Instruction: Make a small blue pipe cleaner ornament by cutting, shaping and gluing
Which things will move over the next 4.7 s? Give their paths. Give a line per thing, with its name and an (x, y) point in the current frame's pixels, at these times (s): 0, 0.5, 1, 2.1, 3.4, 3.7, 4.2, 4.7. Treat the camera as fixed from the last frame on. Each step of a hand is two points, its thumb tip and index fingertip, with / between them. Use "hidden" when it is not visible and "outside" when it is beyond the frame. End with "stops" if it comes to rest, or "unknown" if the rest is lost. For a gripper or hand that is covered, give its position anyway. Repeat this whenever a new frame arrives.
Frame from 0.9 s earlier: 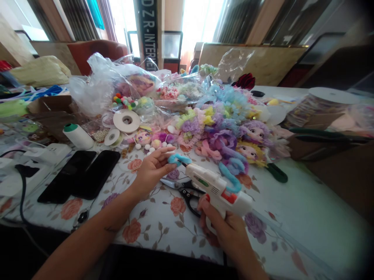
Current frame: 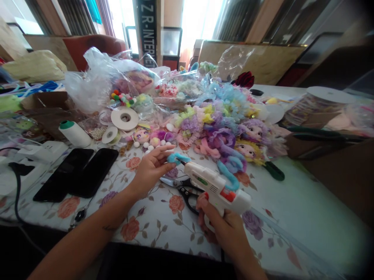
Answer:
white hot glue gun: (217, 189) (217, 188) (216, 189) (216, 189) (217, 188) (219, 189) outside (345, 186)
blue pipe cleaner: (175, 156) (175, 157) (176, 158) (174, 155) (175, 156) (172, 152) (171, 152) (180, 163)
left hand: (177, 164)/(175, 147) (177, 164)/(175, 147) (178, 165)/(176, 147) (174, 162)/(173, 145) (175, 162)/(174, 145) (170, 156)/(168, 142) (169, 156)/(165, 144) (179, 166)/(175, 148)
right hand: (195, 196)/(198, 213) (196, 197)/(198, 212) (194, 197)/(197, 210) (196, 197)/(200, 219) (196, 195)/(196, 205) (199, 196)/(193, 192) (334, 194)/(328, 200) unknown

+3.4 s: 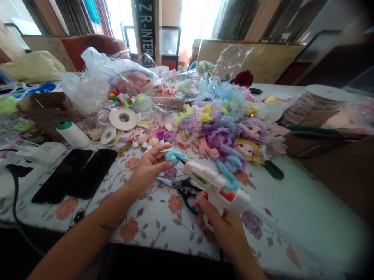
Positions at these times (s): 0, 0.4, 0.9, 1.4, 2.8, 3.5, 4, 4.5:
white hot glue gun: (216, 188) (217, 189) outside (339, 185) stops
blue pipe cleaner: (174, 156) (171, 152) (170, 152) (179, 162) (185, 175) stops
left hand: (174, 162)/(172, 145) (169, 156)/(167, 142) (168, 156)/(163, 144) (178, 166)/(174, 147) (182, 176)/(178, 167) (182, 175)/(182, 169) (182, 176)/(183, 170) (181, 172)/(183, 171)
right hand: (195, 195)/(196, 205) (198, 196)/(192, 192) (333, 192)/(327, 198) unknown

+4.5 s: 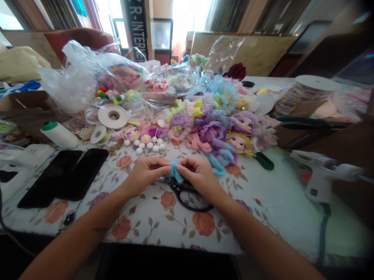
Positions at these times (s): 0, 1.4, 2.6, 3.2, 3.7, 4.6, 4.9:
left hand: (172, 168)/(174, 167) (171, 169)/(172, 164) (171, 167)/(171, 167) (171, 172)/(169, 170) (171, 166)/(168, 168) (170, 164)/(174, 162) (170, 166)/(172, 157)
right hand: (174, 165)/(179, 173) (176, 168)/(176, 172) (176, 171)/(175, 174) (173, 173)/(173, 177) (174, 172)/(173, 175) (175, 164)/(178, 171) (176, 163)/(176, 168)

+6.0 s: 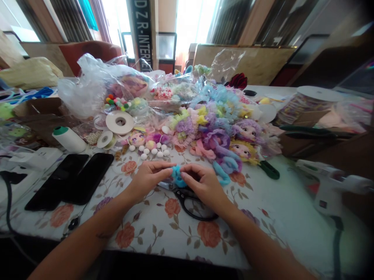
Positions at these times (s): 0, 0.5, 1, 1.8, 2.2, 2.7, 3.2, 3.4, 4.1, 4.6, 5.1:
left hand: (175, 172)/(177, 165) (174, 173)/(177, 167) (176, 175)/(180, 168) (176, 176)/(177, 171) (175, 174)/(179, 170) (175, 175)/(179, 171) (176, 174)/(177, 171) (177, 178)/(176, 170) (173, 175)/(173, 170) (173, 178)/(172, 173) (174, 182)/(175, 174)

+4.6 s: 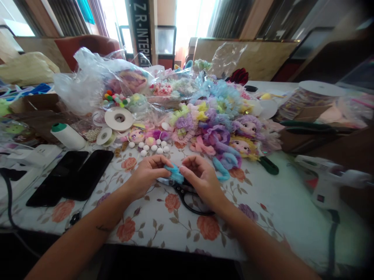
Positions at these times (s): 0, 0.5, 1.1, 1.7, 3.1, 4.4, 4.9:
blue pipe cleaner: (175, 173) (176, 176) (178, 175) (179, 164) (155, 149) stops
black-handled scissors: (184, 193) (184, 193) (184, 193) (184, 193) (199, 190) (191, 178) (190, 177)
left hand: (173, 173)/(172, 168) (174, 177)/(175, 169) (175, 175)/(182, 161) (179, 171)/(172, 167) (155, 145)/(153, 140) (157, 148)/(157, 139) (157, 149)/(157, 139)
right hand: (179, 167)/(183, 168) (180, 168)/(175, 166) (177, 173)/(176, 162) (183, 164)/(183, 158) (199, 194)/(203, 189) (196, 181)/(196, 193) (195, 181)/(195, 192)

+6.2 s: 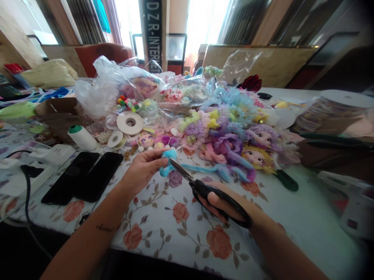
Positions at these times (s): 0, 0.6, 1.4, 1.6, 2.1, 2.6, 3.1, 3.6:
left hand: (170, 159)/(169, 150) (168, 159)/(169, 150) (169, 162)/(170, 152) (169, 161)/(169, 152) (170, 164)/(171, 155) (170, 166)/(171, 157) stops
right hand: (206, 194)/(209, 205) (195, 194)/(204, 204) (197, 194)/(204, 204) (199, 194)/(205, 205) (199, 193)/(203, 208) (199, 195)/(206, 205) (196, 195)/(204, 204) (199, 197)/(207, 204)

